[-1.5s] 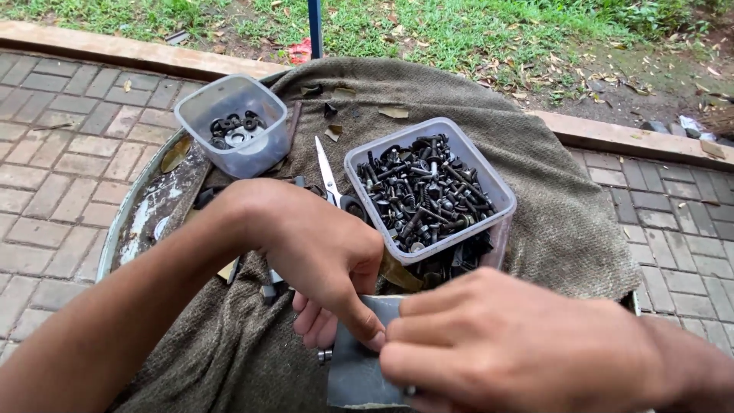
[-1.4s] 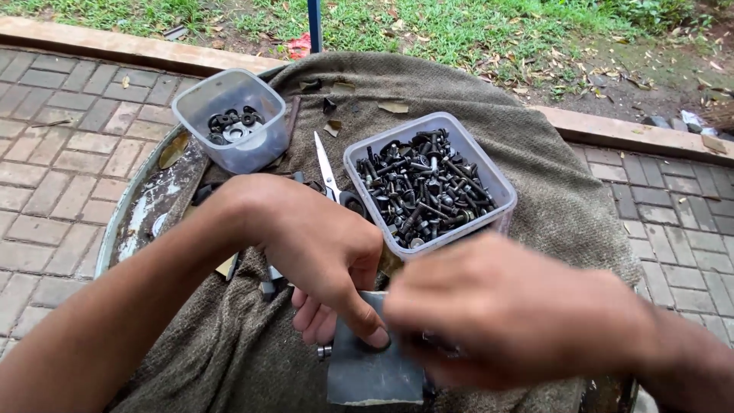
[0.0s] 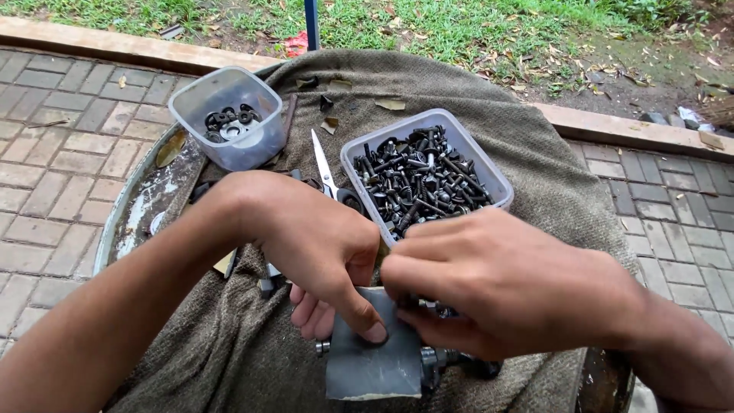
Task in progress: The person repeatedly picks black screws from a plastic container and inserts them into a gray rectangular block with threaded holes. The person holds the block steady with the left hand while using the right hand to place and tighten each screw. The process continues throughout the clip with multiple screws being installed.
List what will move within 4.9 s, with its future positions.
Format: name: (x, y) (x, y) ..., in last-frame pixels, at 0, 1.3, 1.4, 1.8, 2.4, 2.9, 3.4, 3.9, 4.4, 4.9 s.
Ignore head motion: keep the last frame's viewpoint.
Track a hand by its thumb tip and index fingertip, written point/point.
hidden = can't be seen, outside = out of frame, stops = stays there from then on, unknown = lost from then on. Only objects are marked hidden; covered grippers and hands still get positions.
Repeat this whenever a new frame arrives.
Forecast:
small dark metal bolt: (407, 303) (406, 373) (407, 311) (411, 323) (407, 301) hidden hidden hidden hidden (411, 345)
right hand: (399, 310)/(420, 302) (394, 384)/(421, 362) (394, 322)/(422, 311) (393, 331)/(408, 326) (395, 313)/(414, 303) (397, 355)/(393, 348) (398, 344)/(421, 332) (403, 346)/(411, 339) (396, 343)/(418, 331) (397, 355)/(410, 342)

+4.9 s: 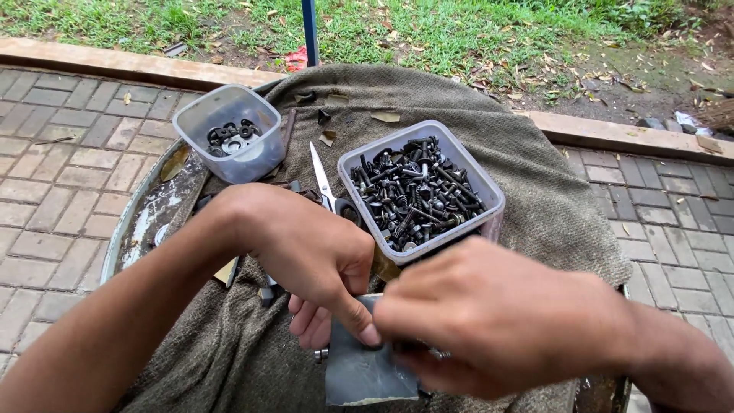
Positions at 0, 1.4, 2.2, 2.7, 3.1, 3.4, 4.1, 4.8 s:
small dark metal bolt: (404, 345) (420, 244) (424, 248) (403, 318) (397, 328) (396, 324) (401, 305) hidden
left hand: (377, 345)/(314, 351) (380, 344)/(312, 339) (381, 347)/(315, 338) (379, 343)/(315, 337) (379, 343)/(318, 334) (373, 339)/(323, 338) stops
right hand: (391, 355)/(403, 343) (425, 224)/(408, 254) (430, 231)/(410, 257) (397, 327)/(408, 319) (393, 341)/(400, 328) (393, 330)/(401, 320) (394, 313)/(414, 305) (392, 334)/(407, 332)

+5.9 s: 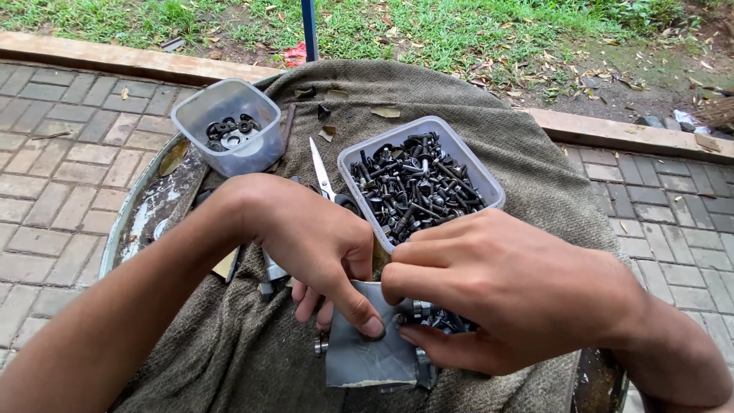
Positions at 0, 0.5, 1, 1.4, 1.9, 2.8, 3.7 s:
small dark metal bolt: (400, 319) (403, 349) (403, 311) (402, 359) (400, 286) (399, 301) (401, 321)
left hand: (379, 335)/(326, 326) (378, 335)/(328, 331) (376, 335)/(327, 330) (375, 328)/(331, 329) (379, 333)/(327, 327) (377, 334)/(328, 311) (379, 337)/(341, 304)
right hand: (396, 328)/(412, 308) (397, 358)/(395, 341) (391, 325)/(408, 308) (395, 368)/(411, 354) (395, 296)/(415, 288) (389, 312)/(409, 301) (393, 333)/(406, 324)

